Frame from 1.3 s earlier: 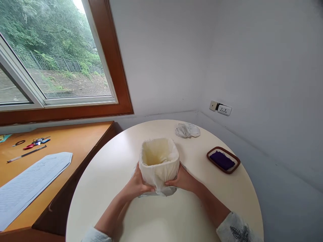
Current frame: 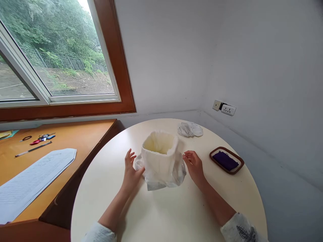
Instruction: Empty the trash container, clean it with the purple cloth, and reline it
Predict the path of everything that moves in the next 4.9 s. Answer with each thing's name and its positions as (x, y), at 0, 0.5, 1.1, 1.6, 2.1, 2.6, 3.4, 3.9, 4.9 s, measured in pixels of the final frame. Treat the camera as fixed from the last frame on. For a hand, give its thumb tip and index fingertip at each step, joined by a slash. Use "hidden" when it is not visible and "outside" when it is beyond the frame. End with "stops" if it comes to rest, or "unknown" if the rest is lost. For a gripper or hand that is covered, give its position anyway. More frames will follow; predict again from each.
left hand: (146, 164)/(132, 149) (139, 160)/(137, 162) (138, 164)/(134, 168) (139, 162)/(134, 167) (140, 160)/(135, 167) (140, 161)/(135, 168) (140, 161)/(135, 168) (140, 160)/(134, 168) (140, 160)/(136, 164)
right hand: (184, 155)/(185, 155) (184, 161)/(188, 164) (181, 159)/(187, 164) (186, 155)/(189, 158) (187, 156)/(188, 159) (195, 157)/(195, 159) (195, 159)/(194, 161) (197, 159)/(197, 160) (205, 159)/(204, 150)

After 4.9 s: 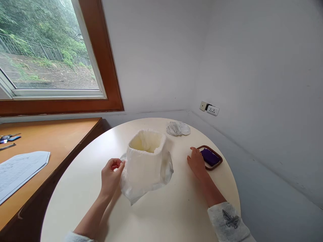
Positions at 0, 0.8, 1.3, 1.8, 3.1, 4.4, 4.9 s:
brown rim ring: (208, 157) (207, 158) (207, 156) (208, 152) (189, 140) (133, 131) (106, 135)
left hand: (125, 161)/(121, 165) (124, 165)/(119, 170) (125, 162)/(119, 168) (124, 163)/(119, 169) (122, 163)/(117, 171) (106, 130)/(111, 123) (101, 131)/(105, 120)
right hand: (191, 156)/(191, 149) (195, 156)/(192, 152) (195, 154)/(193, 150) (196, 149)/(197, 143) (184, 153)/(184, 150) (163, 144)/(157, 144) (153, 142)/(147, 142)

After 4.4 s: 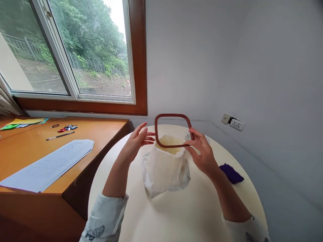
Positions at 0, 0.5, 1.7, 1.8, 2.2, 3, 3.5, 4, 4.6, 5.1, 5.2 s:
small yellow trash container: (169, 160) (169, 160) (169, 160) (169, 160) (169, 160) (181, 159) (185, 161) stops
white plastic liner bag: (167, 170) (167, 170) (167, 170) (167, 170) (167, 170) (180, 169) stops
brown rim ring: (174, 131) (162, 134) (172, 124) (173, 125) (177, 129) (196, 128) (191, 134) (185, 143) (185, 147) stops
left hand: (148, 128)/(149, 124) (147, 129)/(147, 121) (162, 133)/(157, 120) (164, 135)/(159, 122) (171, 145)/(169, 130) (182, 160)/(176, 162) (182, 161)/(175, 162) (176, 155)/(171, 143) (179, 158)/(177, 151) stops
right hand: (189, 147)/(184, 146) (181, 143)/(176, 142) (190, 134)/(184, 129) (191, 134)/(184, 130) (191, 135)/(189, 127) (210, 134)/(206, 128) (206, 140)/(203, 131) (202, 146)/(195, 141) (200, 149)/(194, 148) stops

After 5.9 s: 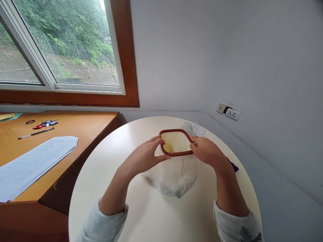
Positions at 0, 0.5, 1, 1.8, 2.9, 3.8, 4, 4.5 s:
left hand: (170, 155)/(168, 149) (170, 156)/(167, 148) (168, 154)/(168, 151) (168, 154)/(168, 156) stops

